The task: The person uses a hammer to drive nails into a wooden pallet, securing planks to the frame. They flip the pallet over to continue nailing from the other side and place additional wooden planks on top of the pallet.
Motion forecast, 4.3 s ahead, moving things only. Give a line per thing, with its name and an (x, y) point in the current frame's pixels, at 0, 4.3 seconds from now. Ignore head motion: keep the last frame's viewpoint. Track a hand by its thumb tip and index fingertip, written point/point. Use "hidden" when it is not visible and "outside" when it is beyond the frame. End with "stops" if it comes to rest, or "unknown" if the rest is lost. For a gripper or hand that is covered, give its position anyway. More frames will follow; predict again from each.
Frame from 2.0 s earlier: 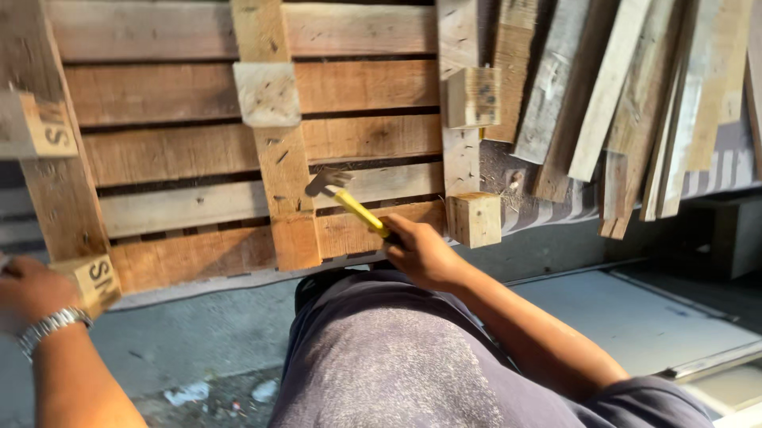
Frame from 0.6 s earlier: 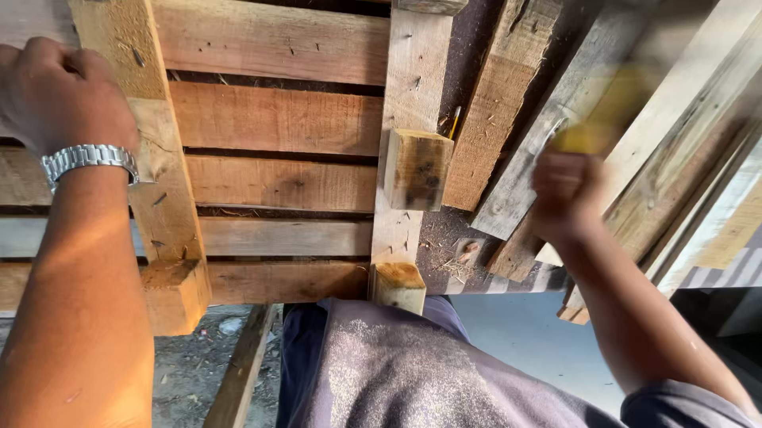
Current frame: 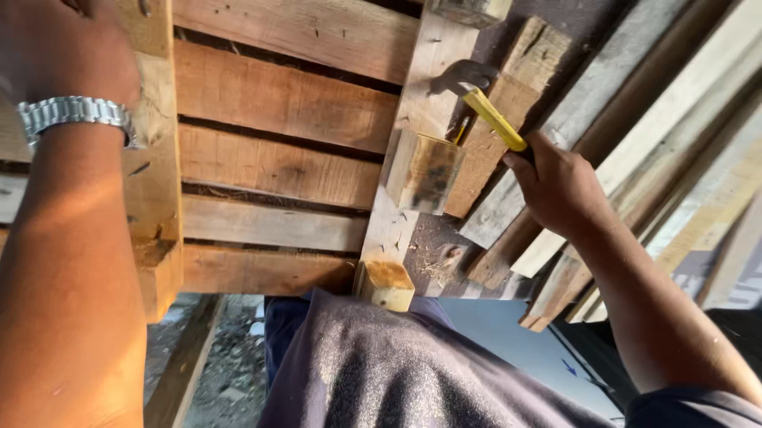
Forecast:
yellow-handled claw hammer: (494, 119) (503, 289)
right hand: (515, 162)/(523, 165) (455, 285)/(446, 295)

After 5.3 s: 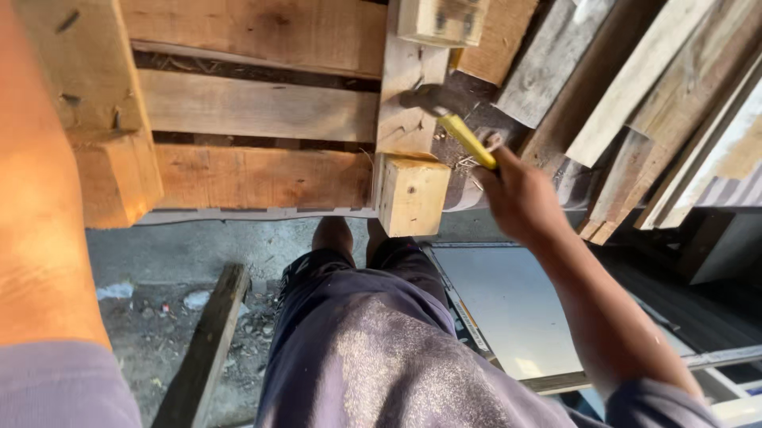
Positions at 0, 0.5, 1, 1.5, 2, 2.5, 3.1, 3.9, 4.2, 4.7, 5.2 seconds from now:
yellow-handled claw hammer: (464, 138) (493, 107) (529, 72) (572, 44) (586, 87) (451, 64) outside (471, 81) (508, 83) (449, 137) (599, 150)
right hand: (481, 173)/(492, 167) (511, 151)/(516, 154) (567, 132)/(559, 136) (598, 110)/(575, 116) (568, 138)/(560, 121) (517, 115)/(518, 93) (603, 74)/(637, 33) (507, 124)/(510, 105) (520, 152)/(519, 133) (467, 192)/(477, 186) (604, 203)/(613, 188)

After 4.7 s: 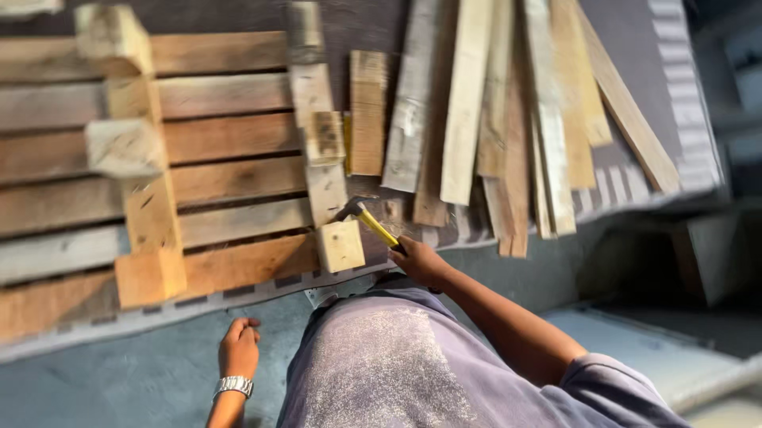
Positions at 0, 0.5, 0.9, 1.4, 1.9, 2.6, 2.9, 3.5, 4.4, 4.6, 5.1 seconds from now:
yellow-handled claw hammer: (376, 226) (474, 202) (465, 199) stops
orange-tan wooden plank: (574, 101) (574, 101) (590, 84) (594, 62) (578, 66) (315, 136) (301, 123) (295, 134) (184, 134) (123, 152) (119, 164)
pale yellow wooden plank: (592, 83) (592, 83) (592, 83) (586, 76) (579, 67) (237, 153) (153, 154) (117, 185) (19, 190) outside outside
left hand: (252, 321)/(259, 317) (380, 230)/(383, 227) (386, 244)/(385, 240) (363, 258)/(361, 254) (407, 216)/(402, 213) (248, 197)/(248, 190) (151, 237)/(155, 238) (131, 251)/(108, 243) (102, 274)/(42, 270) (45, 300)/outside outside
right hand: (392, 252)/(401, 248) (480, 228)/(486, 219) (578, 157)/(604, 151) (576, 117)/(612, 106) (570, 120)/(545, 131) (346, 220)/(355, 209) (314, 231)/(340, 190) (334, 208)/(332, 207) (242, 219)/(241, 214) (169, 240)/(170, 237) (177, 260)/(193, 257)

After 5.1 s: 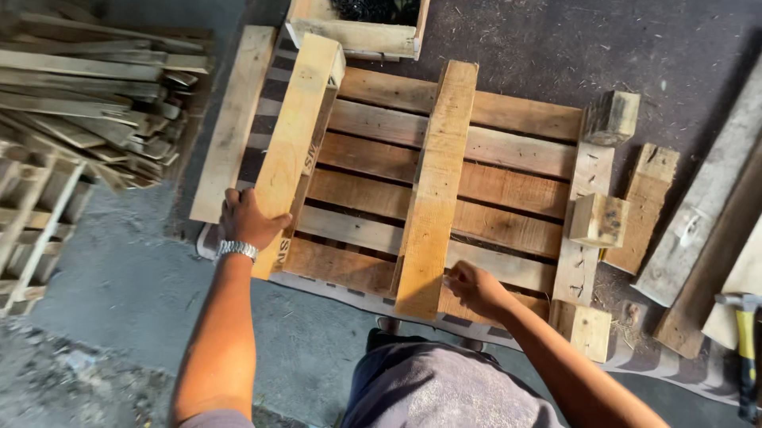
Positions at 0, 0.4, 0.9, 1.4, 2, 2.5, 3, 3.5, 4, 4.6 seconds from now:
left hand: (290, 220)/(253, 194) (256, 183)/(222, 168) (244, 201)/(203, 193) (337, 178)/(317, 161) (450, 278)/(452, 269) (481, 284)/(480, 275) (504, 317)/(506, 308) (489, 330)/(490, 321) (466, 398)/(473, 388) outside/(237, 423)
right hand: (445, 282)/(451, 283) (523, 336)/(524, 341) (506, 369)/(513, 368) (668, 417)/(676, 411) outside outside outside outside (649, 336)/(645, 325) (269, 421)/(256, 412)

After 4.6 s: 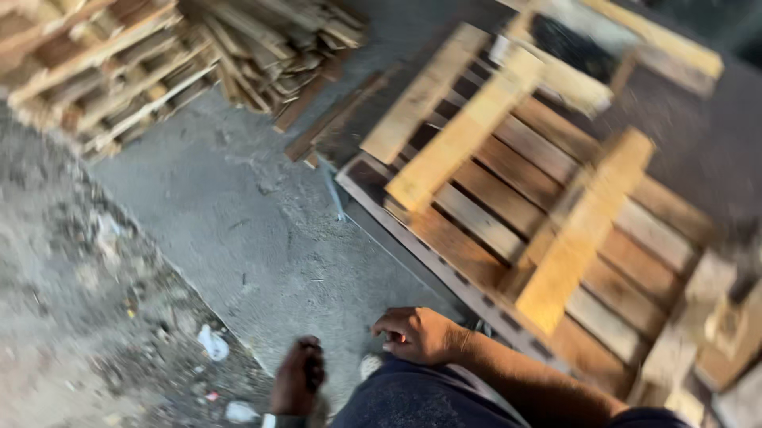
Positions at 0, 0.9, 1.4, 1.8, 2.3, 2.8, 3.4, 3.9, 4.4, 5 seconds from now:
left hand: (307, 346)/(310, 341) (139, 200)/(140, 199) outside (287, 26)/(290, 33) outside outside outside outside outside outside
right hand: (389, 346)/(378, 332) (265, 105)/(267, 102) (321, 48)/(325, 49) outside outside outside outside outside unknown

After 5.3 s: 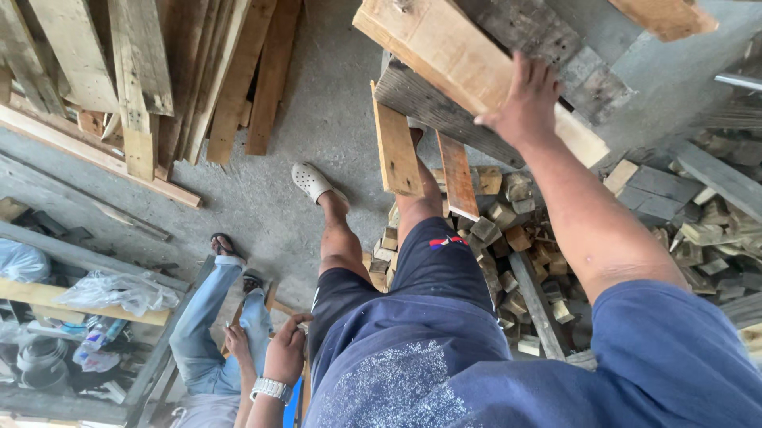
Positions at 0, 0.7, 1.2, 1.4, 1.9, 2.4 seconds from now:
bundle of light wooden planks: (476, 65) (459, 88) (429, 88) (477, 49) (464, 48) (448, 62)
left hand: (300, 332)/(310, 319) (299, 326)/(309, 314) (304, 323)/(312, 311) (300, 331)/(307, 321) (299, 333)/(307, 321) (310, 349)/(315, 336)
right hand: (476, 123)/(520, 55) (463, 131)/(486, 83) (450, 130)/(478, 75) (484, 87)/(521, 17) (491, 82)/(520, 16) (476, 82)/(490, 26)

